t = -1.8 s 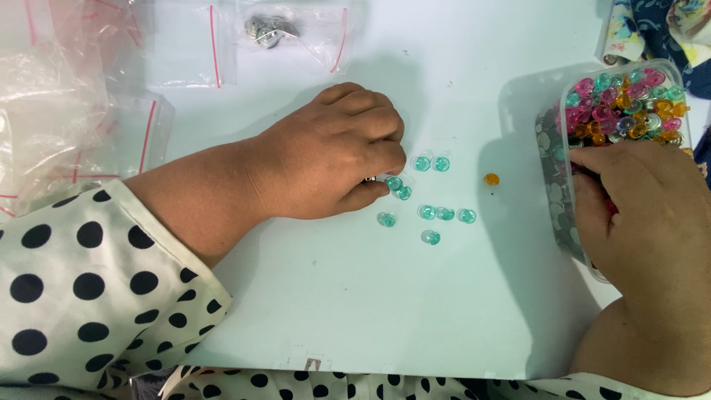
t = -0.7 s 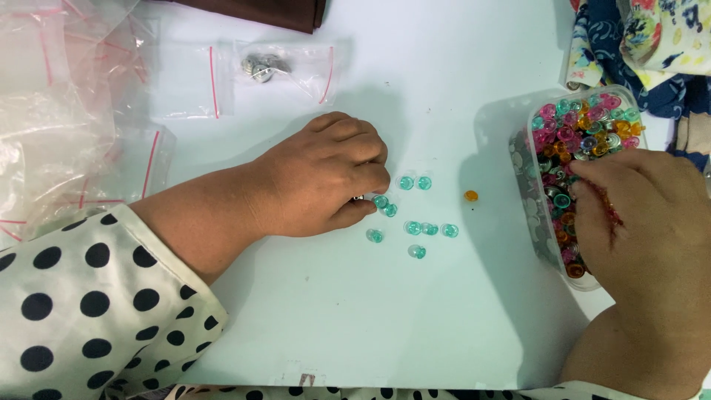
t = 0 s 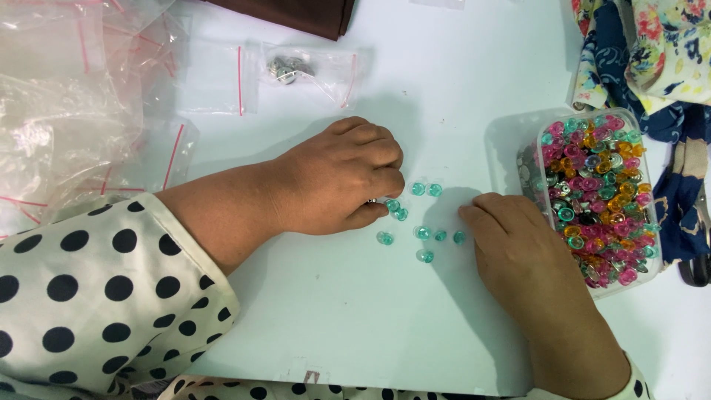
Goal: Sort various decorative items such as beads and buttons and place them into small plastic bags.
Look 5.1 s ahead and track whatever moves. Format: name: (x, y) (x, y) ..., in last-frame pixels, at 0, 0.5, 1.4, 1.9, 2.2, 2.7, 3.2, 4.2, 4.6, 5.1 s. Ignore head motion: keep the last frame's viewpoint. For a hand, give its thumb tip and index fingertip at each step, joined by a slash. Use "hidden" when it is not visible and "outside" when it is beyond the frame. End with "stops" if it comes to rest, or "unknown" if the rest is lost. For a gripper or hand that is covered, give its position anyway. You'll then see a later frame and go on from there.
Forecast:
bunch of teal buttons: (420, 220) (420, 220) (412, 218) (344, 240) (380, 201) (391, 224) (396, 179) (453, 169) (461, 165) (478, 157)
small clear zip bag with red seal: (310, 76) (310, 76) (310, 76) (310, 76) (310, 76) (310, 76) (310, 76) (310, 76) (322, 62) (334, 106)
left hand: (382, 209)/(385, 193) (380, 208)/(385, 194) (397, 196)/(401, 182) (373, 133)/(390, 146) (350, 118)/(367, 138) (360, 126)/(383, 150) (349, 117)/(374, 134) (339, 93)/(340, 80) (317, 91)/(312, 42) (301, 102)/(319, 94)
right hand: (485, 225)/(466, 209) (569, 191)/(571, 182) (435, 235)/(422, 217) (372, 195)/(348, 184) (325, 236)/(294, 225) (427, 191)/(403, 175) (368, 258)/(379, 226) (435, 197)/(438, 179) (382, 210)/(380, 195) (412, 199)/(408, 191)

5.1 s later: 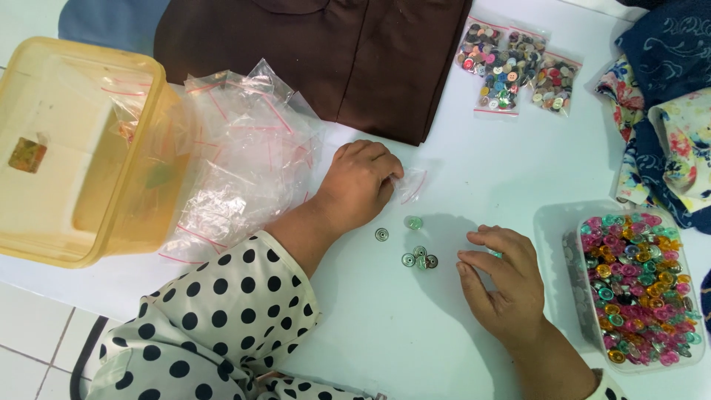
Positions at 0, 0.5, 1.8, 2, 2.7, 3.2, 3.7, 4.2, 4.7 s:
small clear zip bag with red seal: (407, 183) (468, 260) (474, 279) (472, 281) (460, 288) (447, 288) (442, 290) (458, 289) (447, 291)
left hand: (383, 180)/(398, 176) (456, 244)/(459, 255) (446, 263)/(433, 262) (448, 264)/(432, 263) (438, 270)/(443, 269) (431, 277)/(437, 268) (436, 275)/(440, 267) (431, 271)/(440, 267) (428, 270)/(436, 262)
right hand: (464, 261)/(462, 256) (463, 277)/(474, 236) (502, 281)/(496, 272) (497, 282)/(491, 275) (484, 281)/(473, 280) (470, 281)/(456, 279) (459, 282)/(449, 280) (449, 291)/(466, 259) (451, 281)/(444, 275)

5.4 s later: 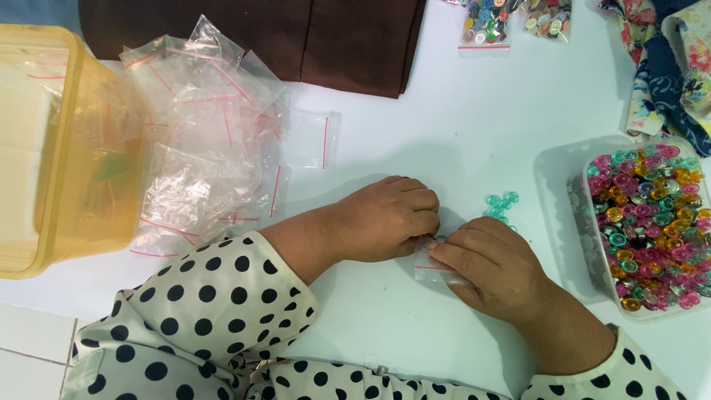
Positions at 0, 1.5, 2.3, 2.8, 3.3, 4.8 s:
small clear zip bag with red seal: (435, 261) (436, 262) (459, 239) (438, 250) (444, 252) (466, 241)
bunch of silver metal buttons: (434, 241) (439, 235) (441, 217) (447, 218) (467, 224) (477, 243)
left hand: (420, 234)/(428, 228) (425, 234)/(433, 226) (429, 206)/(437, 206) (425, 198)/(447, 212) (441, 225)/(464, 221) (436, 244)/(445, 233)
right hand: (439, 254)/(433, 249) (438, 254)/(433, 249) (466, 239)/(460, 236) (580, 276)/(480, 214) (479, 236)/(480, 214) (497, 255)/(502, 246)

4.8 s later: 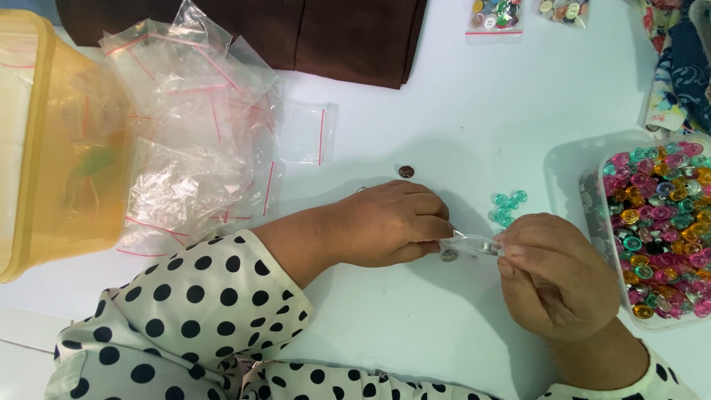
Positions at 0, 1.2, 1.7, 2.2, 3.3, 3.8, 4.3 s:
small clear zip bag with red seal: (472, 244) (489, 256) (491, 245) (473, 249) (519, 225) (593, 167) (577, 35)
bunch of silver metal buttons: (484, 247) (460, 238) (459, 240) (455, 252) stops
left hand: (440, 246)/(450, 235) (441, 226)/(446, 229) (438, 217)/(442, 220) (443, 234)/(435, 238) (436, 243)/(440, 229) (436, 228)/(444, 225) (411, 208)/(450, 221)
right hand: (505, 261)/(512, 252) (464, 249)/(464, 241) (473, 233)/(476, 230) (460, 232)/(461, 234) (507, 223)/(528, 213) (584, 167)/(594, 159) (457, 263)/(449, 228)

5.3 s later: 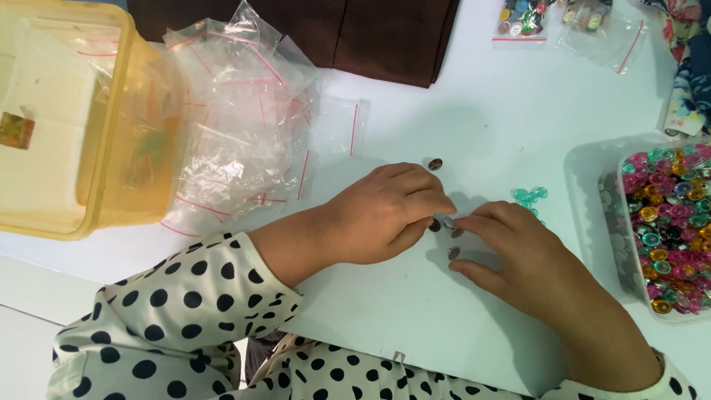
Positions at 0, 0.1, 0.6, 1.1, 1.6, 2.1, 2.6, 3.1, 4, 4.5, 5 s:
bunch of silver metal buttons: (447, 228) (443, 219) (432, 208) (428, 213) (429, 219) (430, 209) hidden hidden (420, 234) stops
empty clear zip bag: hidden hidden hidden hidden hidden hidden hidden hidden hidden (267, 166) (276, 150)
pile of clear zip bags: (239, 124) (239, 124) (239, 124) (239, 124) (239, 124) (239, 124) (239, 124) (239, 124) (239, 124) (259, 109) (248, 107)
left hand: (426, 214)/(449, 210) (420, 214)/(441, 204) (412, 215)/(435, 180) (410, 218)/(436, 181) (404, 182)/(429, 150) (406, 183)/(430, 147) (419, 222)/(448, 180) (316, 311)/(327, 284) (249, 226)/(246, 201) (273, 173)/(264, 150) (273, 166)/(275, 170)
right hand: (456, 267)/(455, 224) (450, 272)/(456, 226) (436, 245)/(439, 206) (429, 235)/(426, 211) (420, 226)/(423, 199) (407, 216)/(409, 174) (399, 249)/(393, 195) (404, 255)/(395, 241) (407, 260)/(400, 248) stops

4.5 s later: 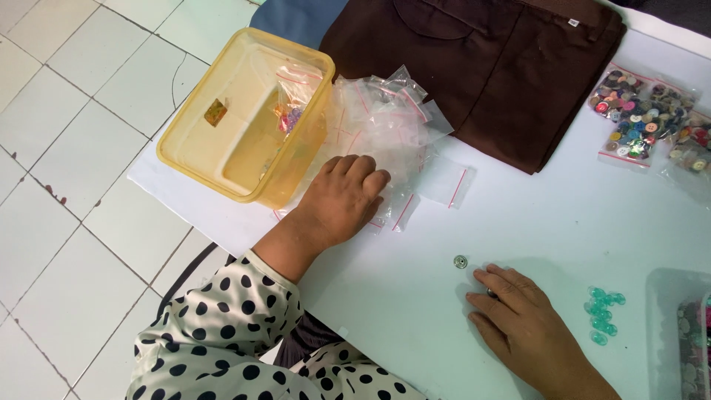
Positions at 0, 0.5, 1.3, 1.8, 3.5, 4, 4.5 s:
bunch of silver metal buttons: (491, 293) (489, 293) (488, 293) (488, 293) (518, 301) stops
empty clear zip bag: (375, 191) (410, 182) (477, 237) (475, 235) (543, 254) (550, 260) (549, 255)
pile of clear zip bags: (375, 144) (376, 142) (375, 160) (367, 167) stops
left hand: (376, 198)/(380, 179) (403, 194)/(404, 197) (445, 229)/(447, 229) (443, 221)/(446, 221) (521, 290)/(505, 281) (514, 280)/(501, 273) (511, 269)/(505, 265)
right hand: (474, 313)/(470, 300) (474, 312)/(470, 298) (476, 314)/(472, 298) (481, 315)/(478, 298) (567, 342)/(552, 325) unknown

